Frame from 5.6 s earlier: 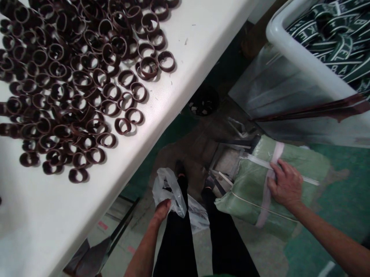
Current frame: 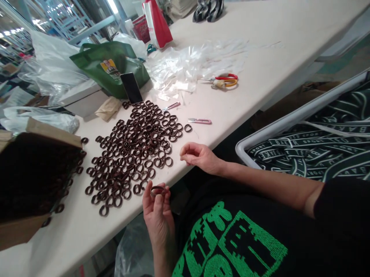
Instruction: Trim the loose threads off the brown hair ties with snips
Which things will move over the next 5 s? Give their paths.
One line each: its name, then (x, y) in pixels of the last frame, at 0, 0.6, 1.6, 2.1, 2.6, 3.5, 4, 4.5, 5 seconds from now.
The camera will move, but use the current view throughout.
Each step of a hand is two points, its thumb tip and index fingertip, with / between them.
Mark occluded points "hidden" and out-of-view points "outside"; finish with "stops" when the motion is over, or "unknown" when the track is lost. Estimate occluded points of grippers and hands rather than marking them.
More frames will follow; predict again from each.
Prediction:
pink thread snips: (200, 121) (200, 121) (200, 121) (200, 121) (200, 121) (196, 179) (188, 184) (190, 185) (193, 189)
brown hair tie: (157, 190) (173, 192) (173, 188) (179, 189) (181, 191) (174, 196) (181, 195) (179, 195) (185, 195)
left hand: (159, 192)/(151, 184) (169, 195)/(168, 190) (170, 192)/(165, 192) (169, 185)/(166, 186) (179, 187)/(174, 187) (172, 189)/(170, 192) (179, 191)/(177, 192) (177, 191)/(176, 186) (181, 193)/(180, 184)
right hand: (180, 162)/(180, 160) (177, 194)/(176, 192) (179, 181)/(179, 184) (184, 184)/(189, 188) (191, 160)/(189, 162) (196, 181)/(194, 192) (187, 179)/(192, 198) (187, 178)/(196, 198) (186, 180)/(198, 200)

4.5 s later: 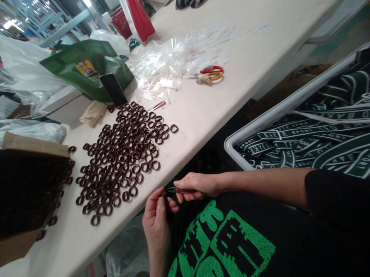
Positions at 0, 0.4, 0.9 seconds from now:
brown hair tie: (165, 200) (171, 200) (173, 201)
left hand: (162, 197)/(162, 190) (167, 198)/(167, 188) (170, 199)/(173, 191)

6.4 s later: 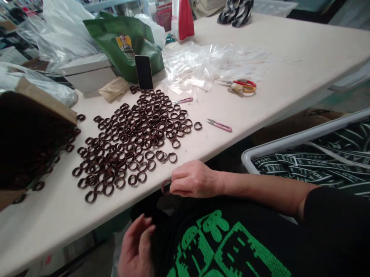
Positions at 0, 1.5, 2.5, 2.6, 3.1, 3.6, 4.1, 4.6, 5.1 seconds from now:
brown hair tie: (166, 187) (181, 202) (175, 194) (174, 192) (179, 178) (184, 155) (200, 158) (200, 162) (192, 162)
left hand: (153, 224)/(148, 214) (175, 200)/(179, 205) (170, 197)/(167, 189) (170, 195)/(165, 184) (183, 179)/(174, 179) (182, 153)/(175, 154) (203, 157)/(192, 157) (207, 160)/(195, 158) (199, 163)/(189, 162)
right hand: (171, 190)/(175, 191) (183, 196)/(180, 197) (180, 192)/(182, 187) (181, 190)/(182, 186) (184, 179)/(185, 176) (197, 158)/(194, 156) (199, 152)/(195, 154) (216, 133)/(208, 143) (216, 125)/(216, 130)

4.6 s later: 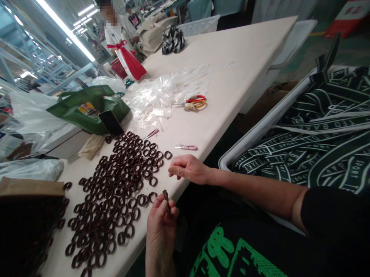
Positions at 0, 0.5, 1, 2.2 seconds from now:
pink thread snips: (186, 147) (182, 149) (184, 147) (172, 191)
left hand: (168, 199)/(165, 196) (168, 202)/(162, 201) (165, 206)/(159, 202) (164, 204)/(160, 198)
right hand: (167, 171)/(171, 178) (174, 155)/(179, 157) (187, 149)/(186, 149) (171, 196)/(179, 196)

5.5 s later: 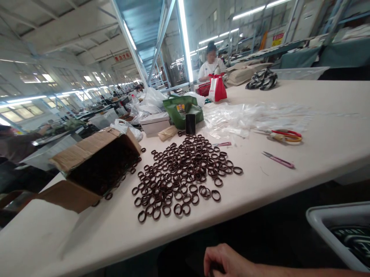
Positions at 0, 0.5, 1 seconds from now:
brown hair tie: (215, 269) (209, 276) outside
right hand: outside outside (211, 275)/(205, 273)

